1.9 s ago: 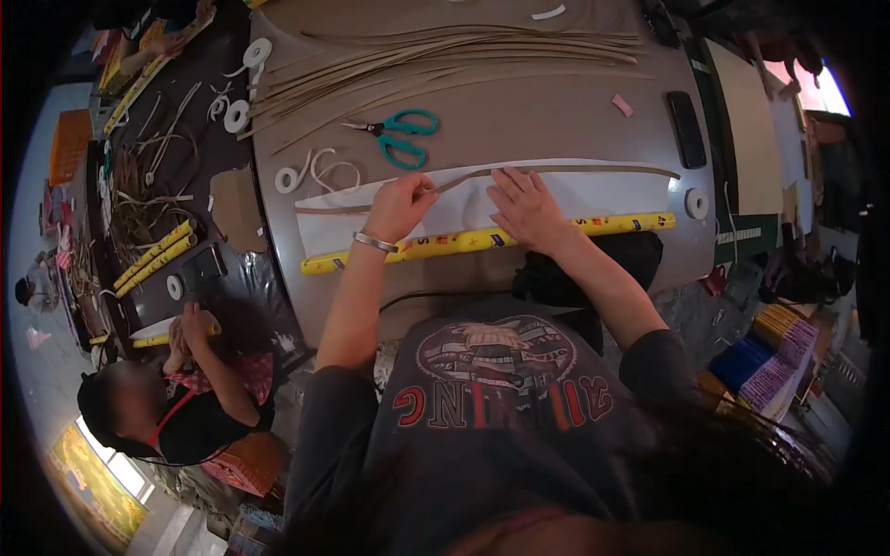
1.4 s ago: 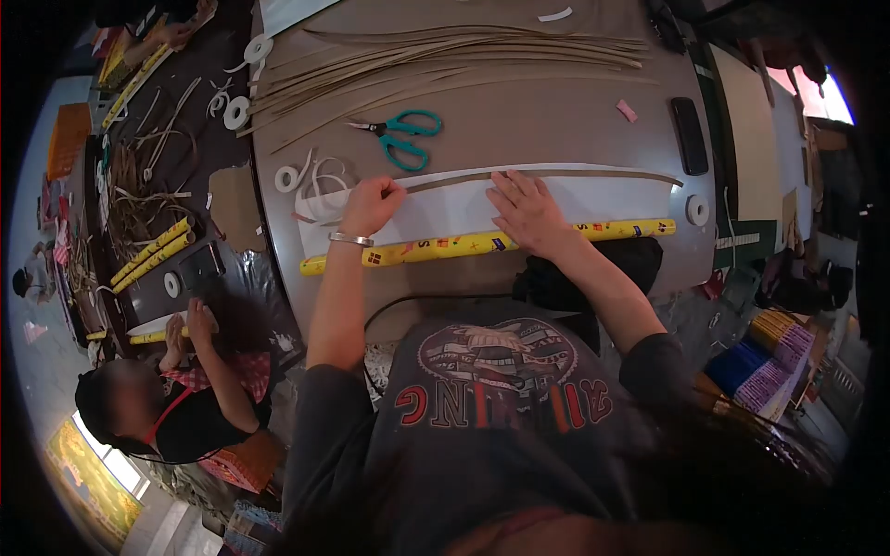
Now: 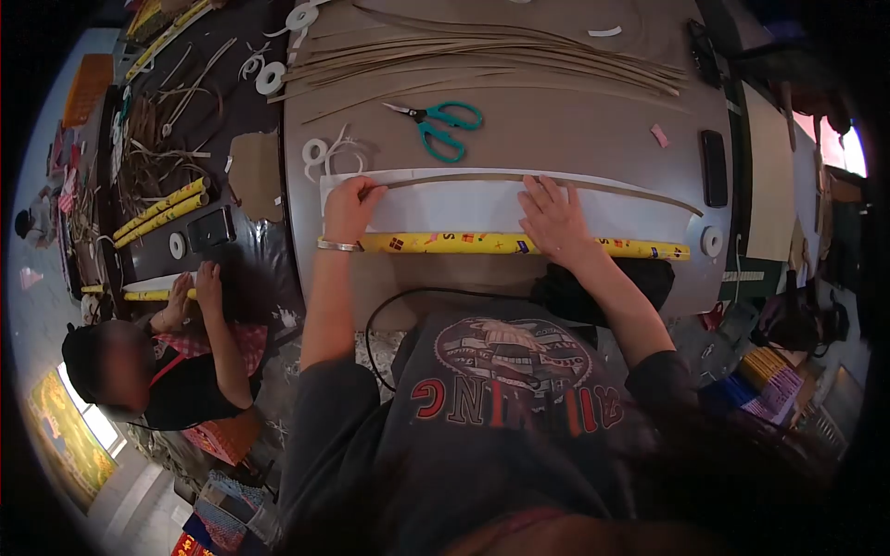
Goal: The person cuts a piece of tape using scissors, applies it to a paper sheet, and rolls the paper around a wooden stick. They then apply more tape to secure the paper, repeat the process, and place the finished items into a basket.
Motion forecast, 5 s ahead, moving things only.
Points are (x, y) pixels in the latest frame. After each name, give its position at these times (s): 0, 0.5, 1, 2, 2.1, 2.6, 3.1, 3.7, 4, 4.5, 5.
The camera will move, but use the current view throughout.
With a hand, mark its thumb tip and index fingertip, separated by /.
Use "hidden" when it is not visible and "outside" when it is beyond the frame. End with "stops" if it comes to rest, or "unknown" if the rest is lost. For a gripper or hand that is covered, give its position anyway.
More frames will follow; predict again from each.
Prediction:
left hand: (382, 189)/(377, 188) (335, 179)/(331, 178) (324, 177)/(318, 179) (325, 179)/(319, 182) (323, 179)/(318, 180) (323, 179)/(317, 181) (431, 186)/(427, 174) (413, 177)/(404, 177) (412, 175)/(403, 174) (414, 172)/(402, 170) (422, 186)/(415, 173)

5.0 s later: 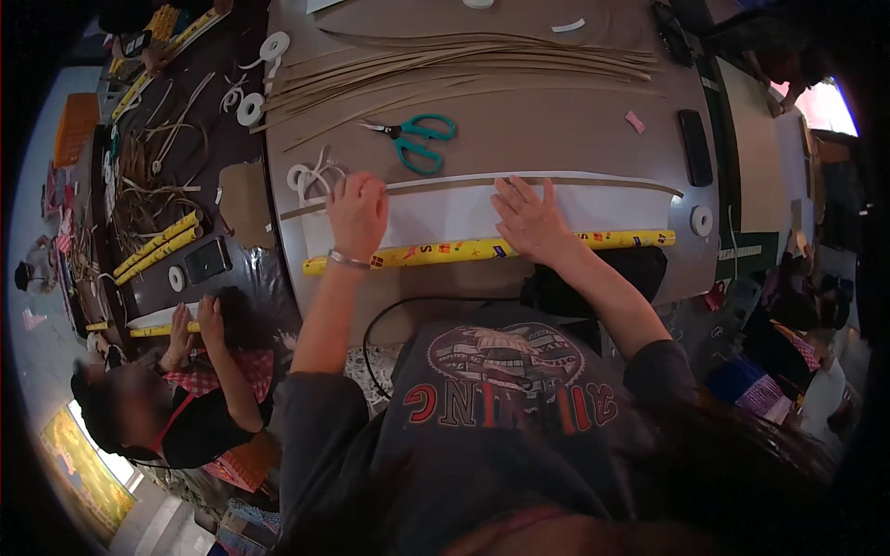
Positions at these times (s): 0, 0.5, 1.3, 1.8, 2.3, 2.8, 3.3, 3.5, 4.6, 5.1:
yellow patterned paper roll with white inner side: (491, 246) (491, 252) (511, 247) (512, 245) stops
curly white tape backing strip: (320, 181) (333, 184) (346, 176) (361, 181) (333, 196) (319, 210) (267, 227) (255, 230) (231, 188) (231, 188)
left hand: (390, 204)/(381, 192) (449, 273)/(454, 252) (398, 193)/(392, 190) (411, 198)/(408, 200) (375, 194)/(371, 207) (311, 223)/(307, 230) (240, 224)/(236, 228) (209, 217)/(212, 218) (334, 215)/(334, 218) (338, 215)/(338, 220)

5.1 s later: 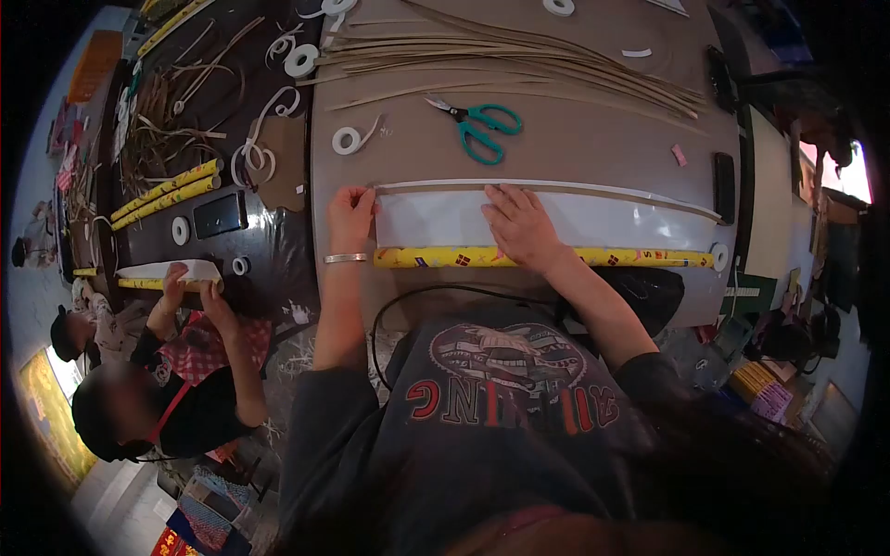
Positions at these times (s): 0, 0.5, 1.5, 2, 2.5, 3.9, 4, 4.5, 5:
yellow patterned paper roll with white inner side: (553, 250) (552, 250) (557, 252) (557, 252) (558, 252) (592, 255) (592, 255) (600, 249) (613, 255)
long thin brown strip: (545, 188) (544, 188) (548, 189) (548, 189) (549, 190) (581, 191) (579, 192) (575, 190) (594, 192)
left hand: (371, 189)/(369, 194) (368, 188)/(362, 191) (381, 193)/(380, 174) (378, 197)/(387, 183) (372, 207)/(388, 187) (475, 207)/(488, 184) (484, 208)/(496, 189) (467, 213)/(477, 193) (466, 213)/(475, 194)
right hand: (496, 226)/(488, 207) (497, 226)/(489, 208) (499, 229)/(492, 209) (499, 229)/(492, 209) (500, 228)/(492, 208) (494, 245)/(494, 211) (492, 244)/(492, 210) (550, 233)/(554, 206) (638, 235)/(641, 210)

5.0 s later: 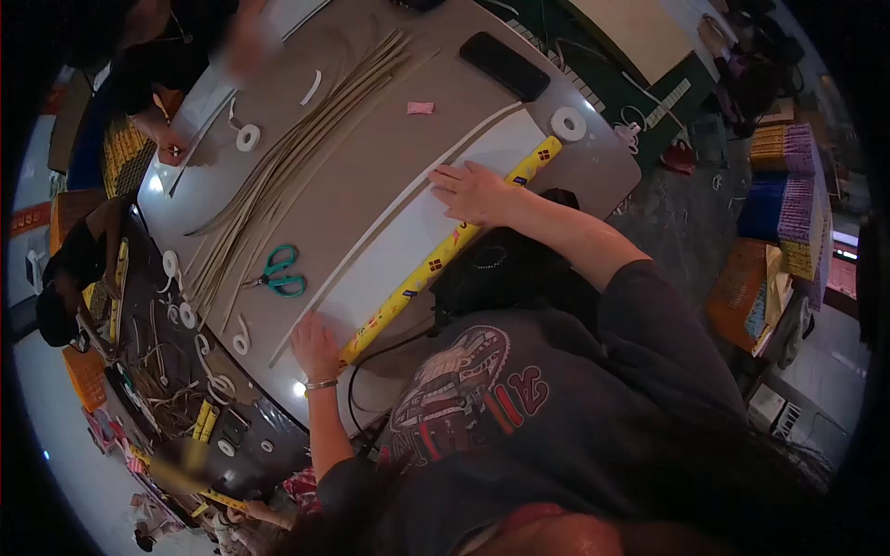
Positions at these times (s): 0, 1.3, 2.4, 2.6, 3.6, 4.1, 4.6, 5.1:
yellow patterned paper roll with white inner side: (451, 247) (420, 275) (408, 267) (402, 263) (396, 253) (392, 248) (396, 253) (397, 258)
long thin brown strip: (381, 228) (372, 238) (372, 238) (372, 238) (387, 245) hidden hidden hidden
left hand: (325, 329)/(317, 314) (374, 329)/(356, 316) (374, 328)/(356, 315) (365, 324)/(347, 313) (357, 323)/(337, 312) (348, 319)/(329, 310) (350, 326)/(330, 317) (353, 325)/(334, 314)
right hand: (451, 213)/(435, 190) (474, 236)/(460, 228) (471, 221)/(454, 205) (466, 214)/(450, 199) (456, 204)/(444, 187) (451, 201)/(443, 181) (456, 206)/(444, 188) (455, 210)/(444, 194)

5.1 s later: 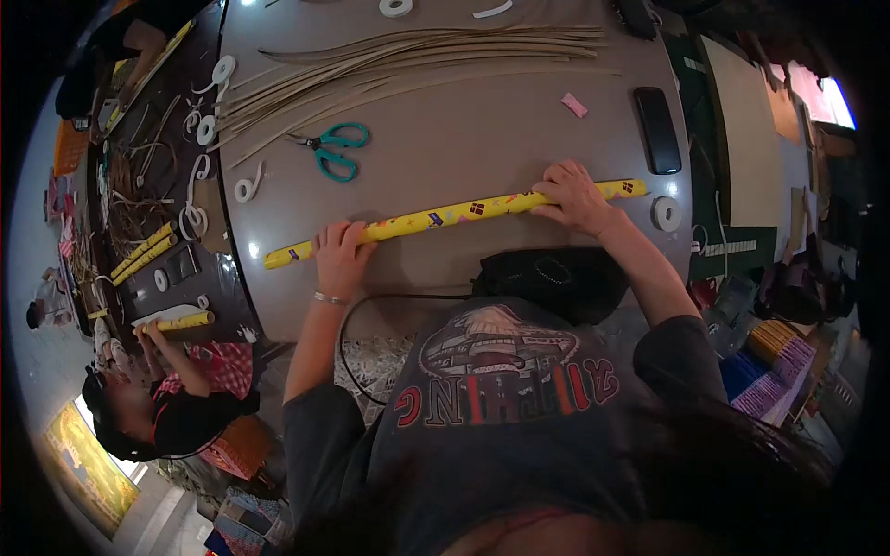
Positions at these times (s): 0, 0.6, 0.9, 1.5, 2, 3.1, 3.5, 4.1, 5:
yellow patterned paper roll with white inner side: (456, 214) (450, 189) (444, 191) (436, 192) (440, 192) (447, 195) (456, 191) (435, 193) (438, 193)
left hand: (369, 245)/(359, 223) (378, 200)/(369, 178) (480, 204)/(477, 170) (377, 224)/(350, 197) (284, 256)/(241, 246) (436, 207)/(439, 192) (458, 201)/(462, 177) (488, 197)/(497, 168) (515, 194)/(524, 166)
right hand: (537, 212)/(538, 191) (527, 167)/(533, 162) (526, 168)/(535, 166) (526, 171)/(533, 168) (527, 168)/(536, 168) (509, 174)/(523, 172) (519, 185)/(528, 173) (552, 184)/(550, 160) (553, 188)/(549, 164)

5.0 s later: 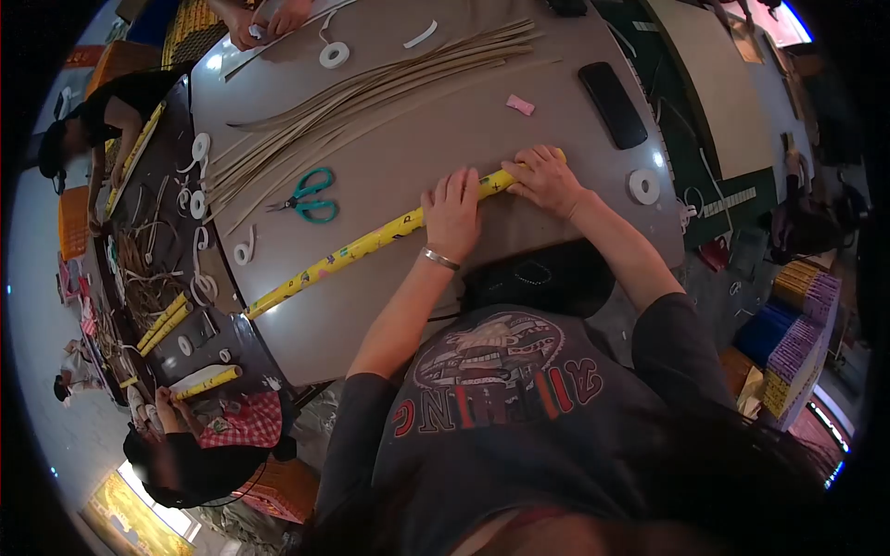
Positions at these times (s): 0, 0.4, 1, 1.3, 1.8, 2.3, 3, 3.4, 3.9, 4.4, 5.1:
left hand: (478, 207)/(478, 178) (468, 215)/(462, 188) (445, 250)/(455, 239) (428, 194)/(423, 196) (437, 214)/(435, 198) (440, 218)/(435, 200) (472, 208)/(482, 186) (471, 215)/(476, 190) (500, 203)/(501, 187) stops
right hand: (515, 191)/(505, 168) (515, 190)/(505, 167) (513, 187)/(504, 164) (513, 189)/(504, 165) (466, 215)/(451, 180) (481, 216)/(468, 181) (524, 190)/(512, 165) (528, 195)/(516, 173) stops

